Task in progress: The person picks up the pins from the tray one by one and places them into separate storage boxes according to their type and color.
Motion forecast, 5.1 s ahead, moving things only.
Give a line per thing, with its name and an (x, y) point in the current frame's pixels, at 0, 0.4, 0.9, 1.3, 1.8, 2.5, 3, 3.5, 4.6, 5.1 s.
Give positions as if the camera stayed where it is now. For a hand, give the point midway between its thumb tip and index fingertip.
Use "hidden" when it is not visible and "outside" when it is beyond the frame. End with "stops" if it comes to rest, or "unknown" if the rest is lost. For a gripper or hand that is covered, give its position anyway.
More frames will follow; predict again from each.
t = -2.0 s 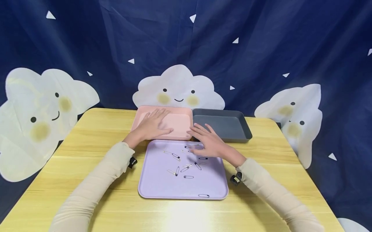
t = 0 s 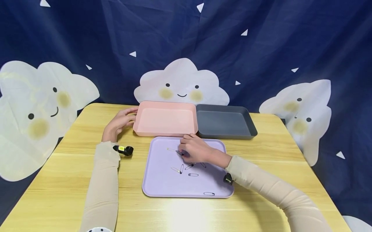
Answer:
black safety pin: (180, 153) (180, 153) (179, 154) (178, 155) (178, 156) (179, 156) (178, 152) (182, 134) (183, 106) (183, 107)
right hand: (182, 156) (182, 156) (183, 157) (182, 157) (183, 158) (183, 157) (182, 153) (183, 136) (187, 107) (186, 108)

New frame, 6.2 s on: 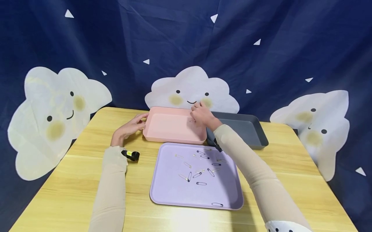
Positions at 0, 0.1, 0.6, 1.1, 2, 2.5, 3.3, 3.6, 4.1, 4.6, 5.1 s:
right hand: (193, 121) (193, 122) (191, 121) (191, 119) (201, 135) (209, 152) (207, 158) stops

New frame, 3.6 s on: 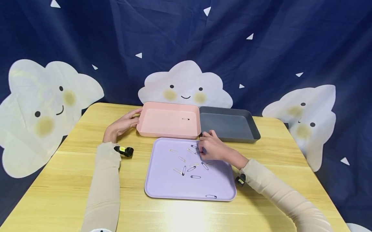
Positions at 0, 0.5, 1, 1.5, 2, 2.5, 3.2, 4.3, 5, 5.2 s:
black safety pin: (199, 152) (198, 153) (198, 154) (198, 153) (200, 145) (194, 125) (180, 119) (182, 122) stops
right hand: (202, 154) (200, 156) (200, 155) (200, 154) (201, 146) (195, 125) (183, 119) stops

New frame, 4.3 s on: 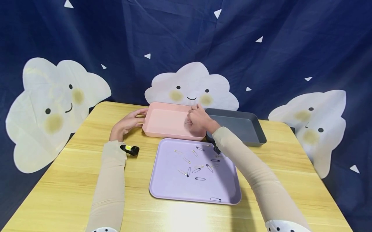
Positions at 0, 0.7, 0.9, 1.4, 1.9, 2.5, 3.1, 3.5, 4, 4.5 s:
black safety pin: (215, 160) (215, 160) (215, 160) (215, 160) (215, 160) (215, 160) (215, 160) (215, 160) (214, 159) (212, 153)
right hand: (191, 124) (189, 123) (190, 122) (197, 130) (207, 146) (214, 159) (217, 161) (217, 161) (216, 161) (212, 154)

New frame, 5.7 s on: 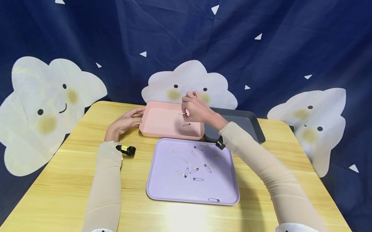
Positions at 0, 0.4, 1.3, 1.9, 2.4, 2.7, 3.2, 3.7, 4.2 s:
black safety pin: (183, 113) (178, 113) (177, 118) stops
right hand: (185, 114) (180, 113) (179, 117) (177, 117) (181, 117) (186, 119) (194, 126) (201, 139) (199, 148)

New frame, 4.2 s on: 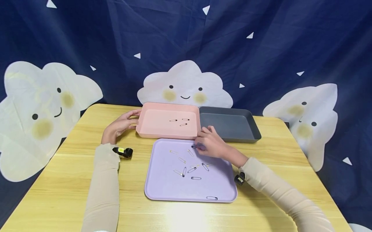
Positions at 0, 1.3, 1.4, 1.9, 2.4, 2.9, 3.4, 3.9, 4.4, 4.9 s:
black safety pin: (195, 148) (196, 152) (196, 152) (196, 152) (196, 146) (193, 136) (185, 122) (175, 117) (171, 119) (173, 121)
right hand: (195, 147) (197, 152) (197, 153) (198, 152) (198, 146) (195, 135) (185, 122) (175, 117) (171, 118) (175, 121)

